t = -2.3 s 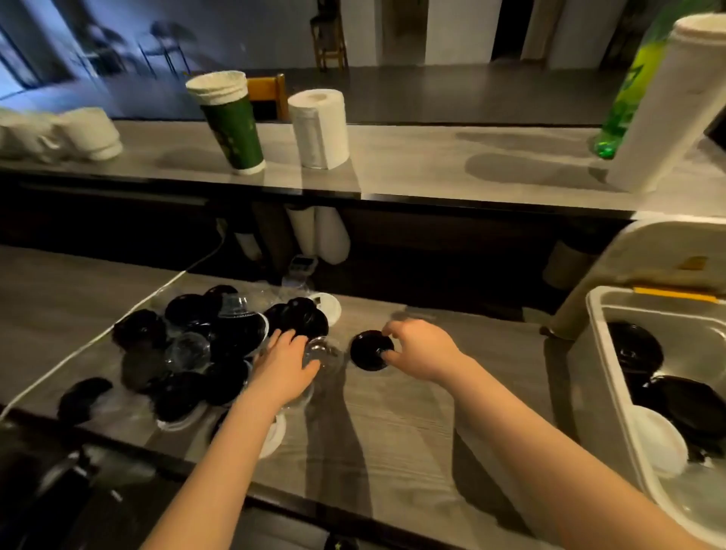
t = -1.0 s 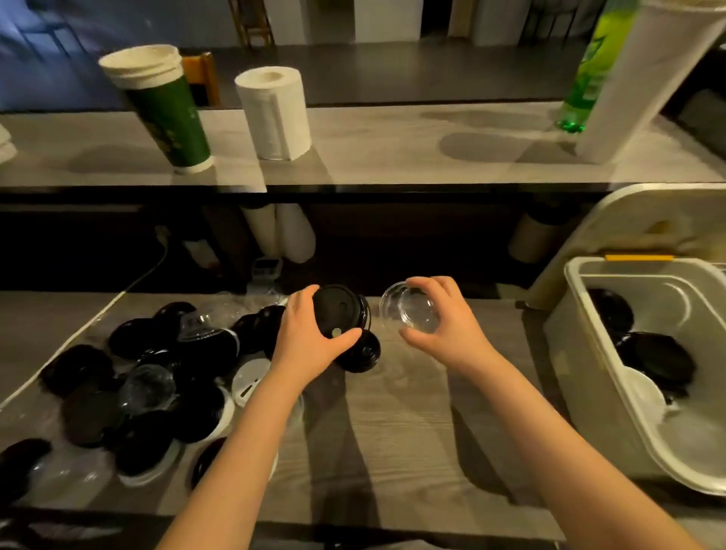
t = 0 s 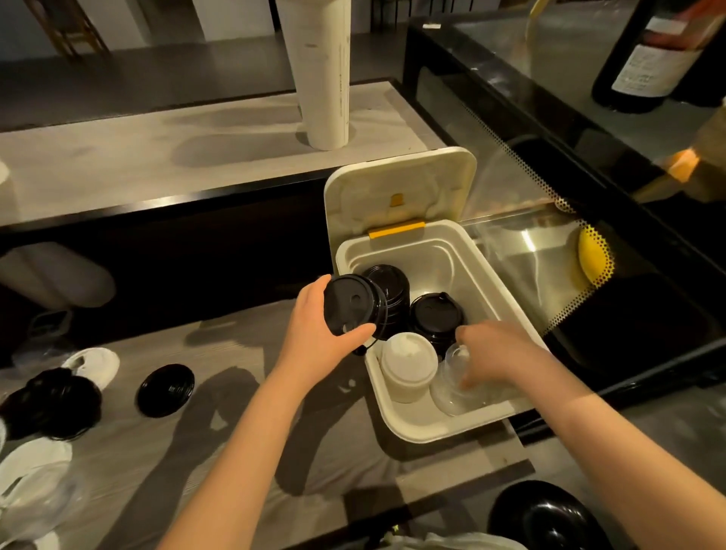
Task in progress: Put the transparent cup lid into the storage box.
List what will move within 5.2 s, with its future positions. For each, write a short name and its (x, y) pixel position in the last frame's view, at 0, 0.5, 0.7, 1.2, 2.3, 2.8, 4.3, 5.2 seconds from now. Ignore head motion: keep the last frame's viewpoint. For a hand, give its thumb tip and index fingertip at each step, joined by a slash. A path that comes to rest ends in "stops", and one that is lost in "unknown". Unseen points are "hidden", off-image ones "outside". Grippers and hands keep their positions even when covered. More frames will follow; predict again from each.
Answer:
black cup lid: (353, 305) (383, 301) (407, 295) (434, 306) (441, 312) stops
black cup lid: (166, 390) (166, 390) (166, 390) (166, 390) (166, 390) (166, 390) (114, 320) (384, 277)
black cup lid: (50, 391) (50, 391) (50, 391) (50, 391) (50, 391) hidden (32, 339) (317, 284)
left hand: (372, 322)/(328, 268) (402, 326)/(367, 260) (422, 323)/(392, 251) (400, 314)/(395, 285) (234, 294)/(212, 263) (14, 379)/outside (32, 365)/outside (335, 305)/(296, 244)
right hand: (457, 385)/(461, 353) (428, 309)/(434, 286) (408, 287)/(408, 263) (434, 293)/(425, 275) (280, 279)/(276, 245) (87, 359)/(95, 324) (84, 352)/(120, 288) (378, 303)/(386, 271)

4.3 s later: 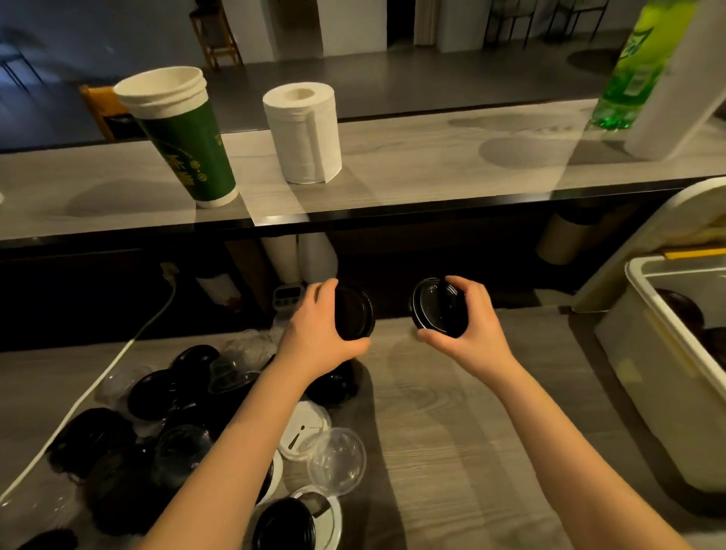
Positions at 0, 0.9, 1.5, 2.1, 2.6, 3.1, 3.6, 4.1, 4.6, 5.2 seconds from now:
black cup lid: (439, 306) (681, 304) (681, 307) stops
black cup lid: (349, 312) (672, 299) outside outside outside outside stops
black cup lid: (284, 526) (284, 526) (284, 526) (284, 526) (284, 526) (284, 526) (286, 531) (288, 536) (296, 495) (445, 361)
transparent dome lid: (336, 460) (336, 460) (336, 460) (336, 460) (336, 460) (336, 460) (336, 460) (336, 460) (343, 439) (547, 336)
left hand: (369, 336)/(335, 274) (693, 328)/(637, 256) outside (717, 347)/(692, 315) (725, 339)/(699, 309) (622, 311)/(588, 277) (370, 397)/(344, 369) outside/(271, 475) (319, 525)/(284, 456) (470, 388)/(425, 315)
right hand: (417, 332)/(444, 277) (679, 332)/(686, 297) outside outside/(721, 316) outside (682, 311)/(665, 272) (428, 399)/(413, 357) (337, 501)/(299, 456) (342, 467)/(332, 411) (538, 345)/(544, 294)

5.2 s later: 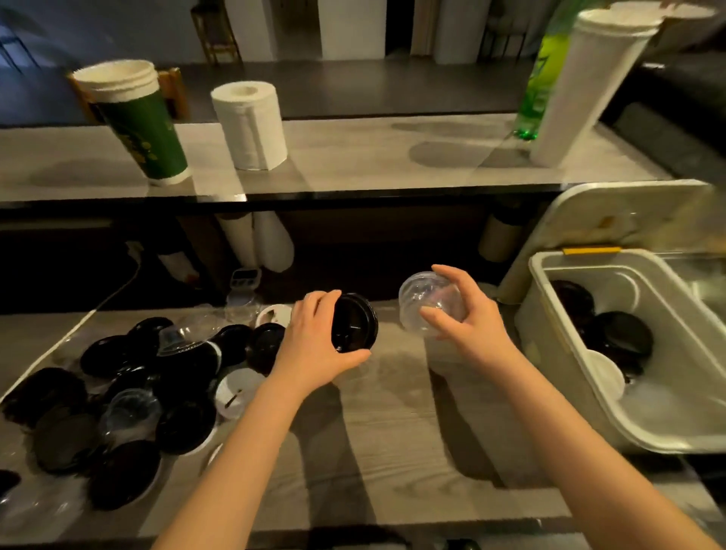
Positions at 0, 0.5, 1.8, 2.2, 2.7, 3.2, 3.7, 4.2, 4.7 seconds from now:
black cup lid: (351, 323) (557, 319) (668, 320) (602, 292) (576, 301) stops
transparent dome lid: (429, 303) (609, 316) (648, 412) stops
left hand: (370, 347)/(340, 285) (553, 348)/(516, 274) (621, 343)/(601, 282) (597, 338)/(563, 281) (592, 329)/(562, 280) (465, 306)/(432, 271) (290, 370)/(264, 344) (242, 455)/(227, 410) (247, 488)/(238, 424)
right hand: (421, 310)/(431, 269) (623, 315)/(623, 290) (647, 319)/(639, 291) (599, 287)/(594, 264) (590, 276)/(591, 257) (498, 293)/(487, 254) (343, 344)/(336, 308) (260, 398)/(231, 365) (248, 416)/(242, 366)

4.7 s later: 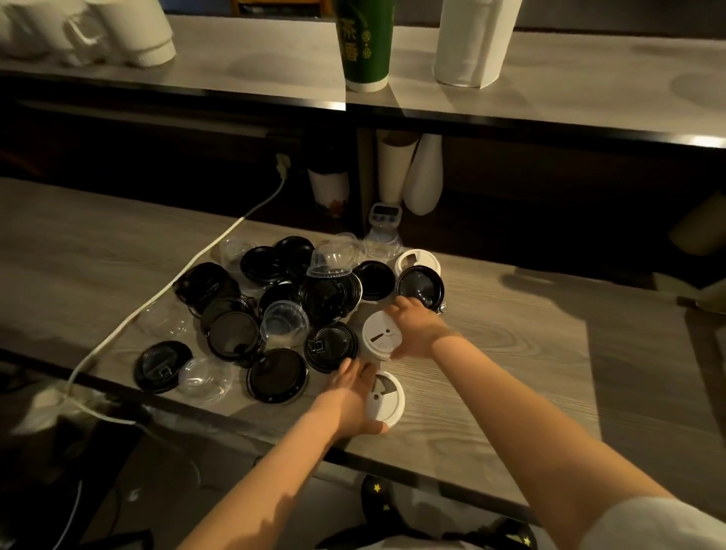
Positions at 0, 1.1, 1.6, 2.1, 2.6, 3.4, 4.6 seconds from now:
white cup lid: (381, 335) (374, 301) (367, 296) (388, 286) (541, 278) outside outside
white cup lid: (382, 399) (370, 304) hidden hidden hidden hidden hidden
transparent dome lid: (285, 323) (285, 323) (288, 320) (292, 317) (444, 265) outside outside
left hand: (388, 425)/(377, 361) (361, 296)/(353, 279) (327, 302)/(309, 282) (300, 328)/(276, 292) (459, 284)/(427, 232) outside outside
right hand: (390, 356)/(385, 305) (370, 339)/(372, 269) (371, 283)/(378, 276) (391, 280)/(400, 268) (552, 279)/(560, 259) outside outside

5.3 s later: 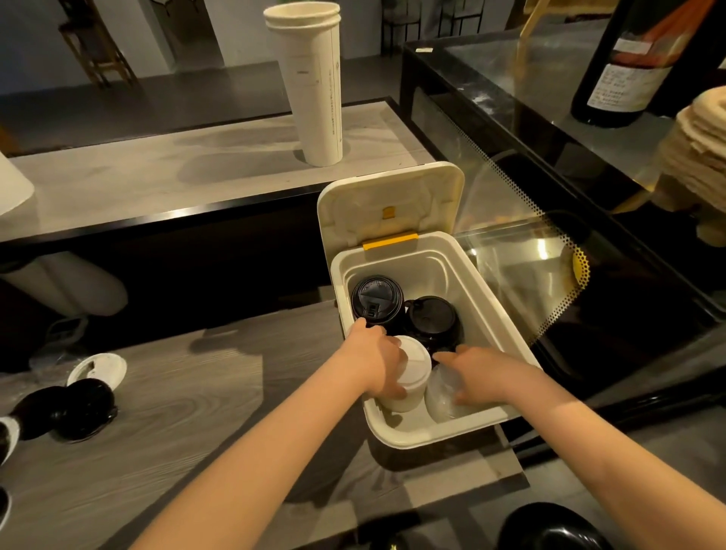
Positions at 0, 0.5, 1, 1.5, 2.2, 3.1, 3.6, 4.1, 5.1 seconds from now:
black cup lid: (84, 409) (84, 409) (84, 409) (84, 409) (69, 433) outside outside outside outside
left hand: (409, 390)/(390, 366) (365, 321)/(358, 289) (168, 361)/(148, 330) (3, 420)/outside outside outside outside outside outside
right hand: (451, 398)/(432, 355) (408, 343)/(407, 302) (217, 337)/(213, 305) (80, 406)/(84, 375) (49, 460)/(59, 430) outside outside outside outside

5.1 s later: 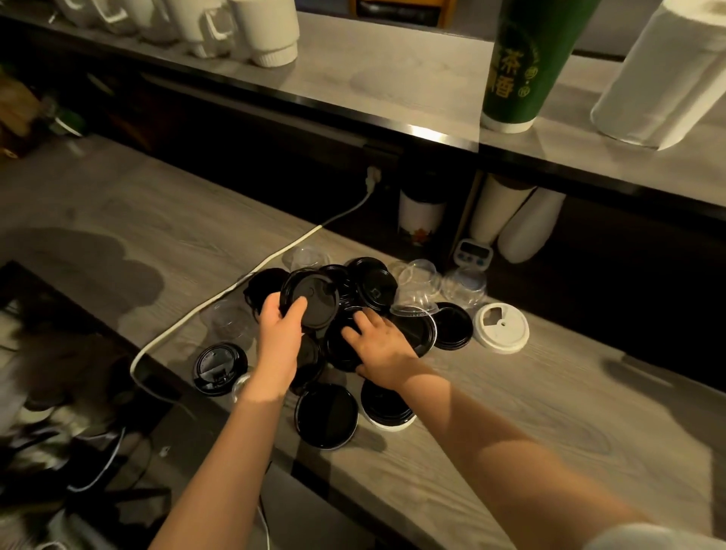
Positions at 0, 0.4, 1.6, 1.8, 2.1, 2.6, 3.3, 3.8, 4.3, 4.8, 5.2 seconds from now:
black cup lid: (311, 299) (315, 298) outside outside outside outside outside outside outside outside outside
glossy black cup lid: (347, 340) (351, 337) outside outside outside outside stops
left hand: (304, 296)/(304, 290) (311, 290)/(293, 287) outside outside outside outside outside outside outside outside (654, 425)/(623, 373)
right hand: (358, 364)/(343, 323) (353, 366)/(350, 322) outside outside outside outside outside outside outside outside outside

